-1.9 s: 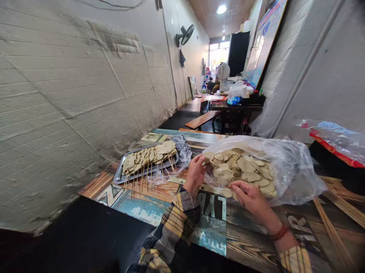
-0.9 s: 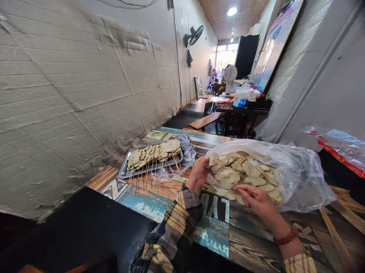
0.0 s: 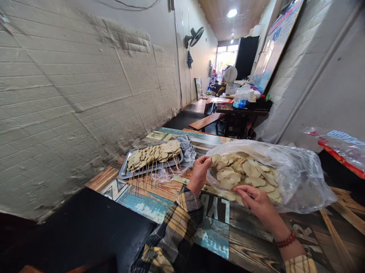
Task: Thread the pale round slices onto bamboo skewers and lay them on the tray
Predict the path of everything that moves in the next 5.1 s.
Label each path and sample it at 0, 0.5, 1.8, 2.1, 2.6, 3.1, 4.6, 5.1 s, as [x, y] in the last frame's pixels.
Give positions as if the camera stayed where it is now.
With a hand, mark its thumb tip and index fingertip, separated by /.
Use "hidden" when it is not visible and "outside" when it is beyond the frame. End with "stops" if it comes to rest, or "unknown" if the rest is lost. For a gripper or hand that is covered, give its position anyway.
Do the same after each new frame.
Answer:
pale round slice: [214, 160] [214, 161] [218, 165] [216, 165] [216, 167] [216, 168] [220, 172] [222, 172]
left hand: [213, 160]/[213, 161] [214, 161]/[213, 164] [218, 162]/[214, 163] [213, 155]/[216, 158] [219, 160]/[217, 161] [223, 164]/[216, 161] [225, 165]/[223, 161] [228, 167]/[225, 159]

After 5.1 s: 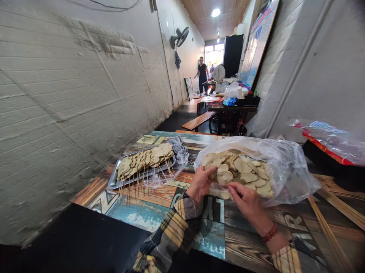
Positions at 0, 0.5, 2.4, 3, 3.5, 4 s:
bamboo skewer with pale slices: [225, 183] [224, 183] [159, 162] [156, 160] hidden hidden
pale round slice: [214, 173] [212, 170] [155, 154] [152, 153] hidden hidden
left hand: [220, 167]/[217, 159] [208, 161]/[207, 160] unknown
right hand: [229, 187]/[225, 188] [228, 189]/[224, 190] [160, 166]/[163, 171] [161, 168]/[160, 172] [229, 184]/[225, 185] [341, 225]/[331, 219]

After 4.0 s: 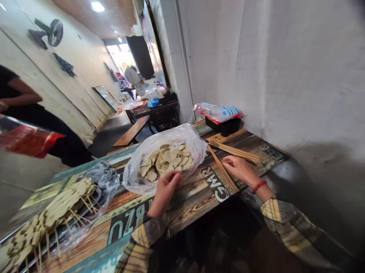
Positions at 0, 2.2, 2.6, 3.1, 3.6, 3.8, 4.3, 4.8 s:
thin bamboo skewer: hidden hidden [177, 190] [180, 163] [185, 159] [186, 158] [179, 160] [168, 179]
pale round slice: hidden hidden hidden hidden hidden [170, 168] [161, 168] [152, 173]
left hand: [182, 174]/[182, 175] [171, 201]/[170, 207] [162, 204]/[164, 209] [154, 183]/[156, 185] [172, 173]/[172, 171] [173, 168]/[173, 170] [162, 168]/[159, 171] [153, 172]/[153, 174]

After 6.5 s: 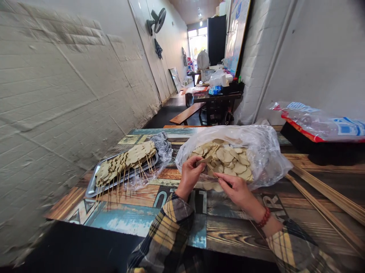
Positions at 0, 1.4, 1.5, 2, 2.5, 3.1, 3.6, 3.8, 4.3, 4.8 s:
thin bamboo skewer: [218, 176] [217, 175] [217, 175] [217, 175] [216, 175] [215, 174] [216, 175] [216, 176] [216, 177] [230, 166]
pale round slice: [206, 161] [201, 165] [202, 165] [205, 165] [207, 165] [208, 165] [209, 166] [208, 165] [211, 167] [223, 160]
left hand: [207, 163]/[204, 162] [206, 163]/[204, 165] [207, 163]/[203, 167] [209, 163]/[206, 167] [208, 163]/[207, 167] [210, 164]/[207, 169] [210, 163]/[205, 169] [208, 162]/[204, 169] [213, 164]/[209, 172] [210, 160]/[210, 161]
right hand: [219, 180]/[211, 175] [220, 181]/[212, 177] [220, 181]/[212, 176] [220, 180]/[212, 175] [219, 178]/[212, 175] [215, 176]/[211, 177] [214, 176]/[211, 178] [214, 176]/[212, 180] [215, 176]/[214, 181] [229, 166]/[227, 170]

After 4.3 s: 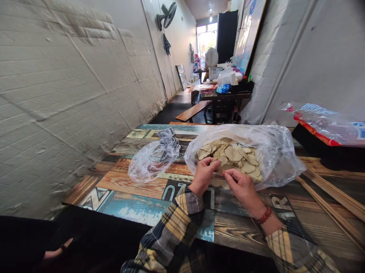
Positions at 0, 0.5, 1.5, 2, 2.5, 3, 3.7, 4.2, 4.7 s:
thin bamboo skewer: [225, 174] [240, 164] [243, 161] [243, 161] [244, 162] [233, 171] [231, 175] stops
pale round slice: [220, 163] [233, 157] [237, 155] [236, 155] [235, 155] [225, 166] [225, 170] stops
pale round slice: hidden hidden hidden [207, 159] [219, 157] stops
left hand: [223, 160]/[217, 168] [220, 156]/[219, 158] [222, 164]/[223, 162] [204, 154]/[206, 156] [221, 156]/[216, 153] stops
right hand: [224, 173]/[222, 178] [239, 164]/[236, 167] [243, 161]/[238, 165] [243, 161]/[239, 166] [242, 161]/[237, 166] [233, 171]/[229, 176] [232, 176]/[229, 181] stops

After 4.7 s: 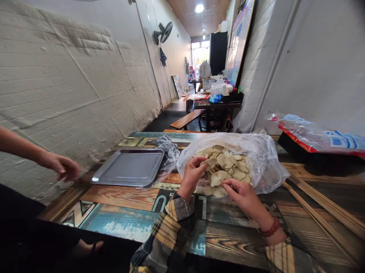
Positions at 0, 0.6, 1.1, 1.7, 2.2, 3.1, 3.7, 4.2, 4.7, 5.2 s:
pale round slice: [217, 179] [220, 177] [217, 178] [216, 178] [218, 177] [219, 175] [219, 175] [218, 175] [213, 171] [212, 170]
left hand: [210, 164]/[207, 161] [215, 166]/[211, 164] [210, 164]/[207, 163] [210, 164]/[206, 163] [212, 164]/[209, 164] [215, 167]/[209, 167] [214, 165]/[212, 170] [214, 166]/[211, 172] [208, 163]/[205, 167] [204, 158]/[206, 161]

